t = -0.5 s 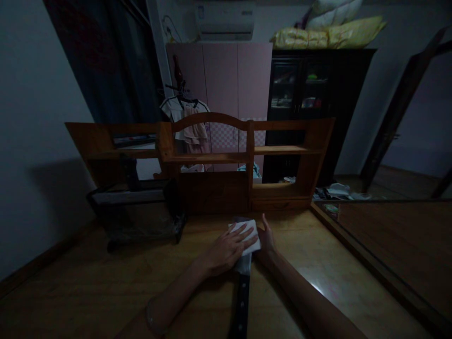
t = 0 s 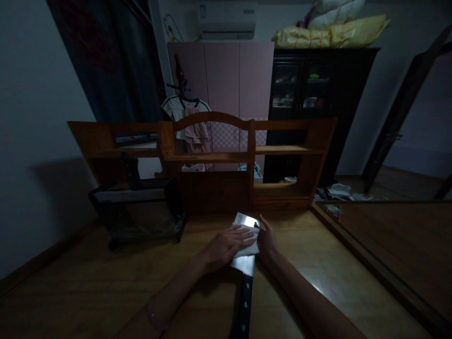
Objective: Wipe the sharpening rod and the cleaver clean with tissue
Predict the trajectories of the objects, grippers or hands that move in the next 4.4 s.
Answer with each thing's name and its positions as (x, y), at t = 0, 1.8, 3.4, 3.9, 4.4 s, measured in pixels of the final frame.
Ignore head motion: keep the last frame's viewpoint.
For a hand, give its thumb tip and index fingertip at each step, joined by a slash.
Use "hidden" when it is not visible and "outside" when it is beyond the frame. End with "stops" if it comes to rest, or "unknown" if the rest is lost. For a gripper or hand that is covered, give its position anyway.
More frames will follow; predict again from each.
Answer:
white tissue: (247, 241) (235, 227) (238, 228) (248, 238) (239, 240)
left hand: (243, 244)/(258, 243) (233, 228)/(242, 220) (237, 232)/(248, 224) (250, 248)/(262, 240) (234, 227)/(246, 235)

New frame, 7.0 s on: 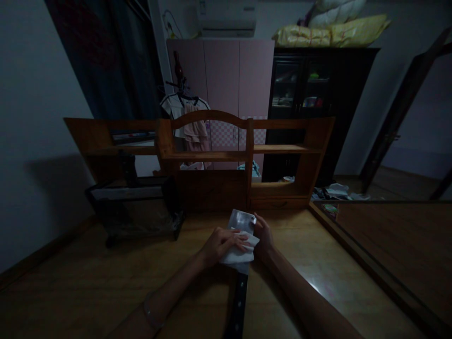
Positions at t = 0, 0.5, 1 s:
white tissue: (240, 248) (229, 237) (236, 251)
left hand: (238, 236)/(249, 251) (219, 220)/(234, 238) (234, 233)/(248, 252)

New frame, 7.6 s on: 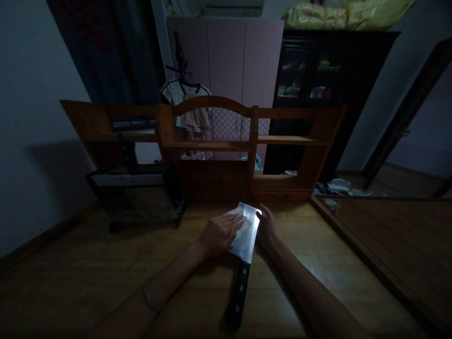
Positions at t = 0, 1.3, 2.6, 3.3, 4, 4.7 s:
black-handled steel cleaver: (244, 250) hidden (239, 242) stops
white tissue: (236, 224) (234, 222) (223, 221) (228, 220) (233, 224) (235, 224)
left hand: (237, 229)/(248, 223) (236, 224)/(240, 225) (221, 213)/(225, 216) (230, 220)/(235, 218) (236, 224)/(238, 218) (239, 225)/(241, 220)

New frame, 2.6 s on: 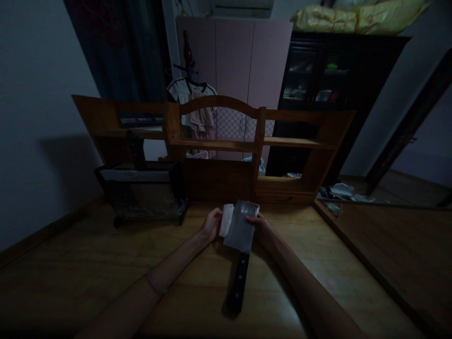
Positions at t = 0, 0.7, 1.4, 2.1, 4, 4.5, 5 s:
white tissue: (227, 220) (232, 220) (237, 224) (239, 224) (241, 222) (246, 220) (245, 221)
left hand: (225, 212)/(228, 215) (234, 220)/(238, 218) (240, 224)/(241, 218) (243, 225)/(244, 220) (234, 210)/(232, 203) (250, 234)/(251, 214) (253, 240)/(253, 216)
right hand: (247, 218)/(247, 208) (247, 218)/(246, 210) (246, 219)/(246, 209) (248, 216)/(248, 213) (255, 208)/(254, 216) (259, 207)/(249, 210) (259, 207)/(250, 210)

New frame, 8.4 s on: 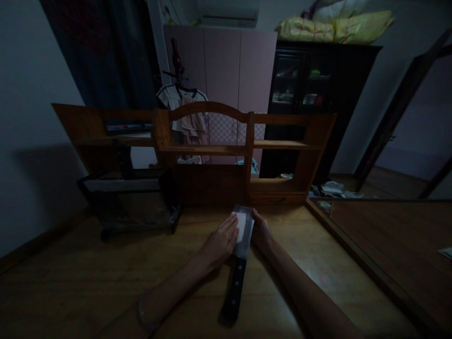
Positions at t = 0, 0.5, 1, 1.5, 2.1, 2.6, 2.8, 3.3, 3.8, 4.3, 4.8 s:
left hand: (239, 232)/(243, 218) (243, 238)/(244, 219) (248, 244)/(252, 223) (249, 242)/(257, 227) (246, 241)/(247, 221) (242, 233)/(239, 215) (240, 228)/(239, 213) (231, 219)/(238, 212) (235, 222)/(235, 213) (236, 224)/(240, 221) (236, 226)/(238, 222)

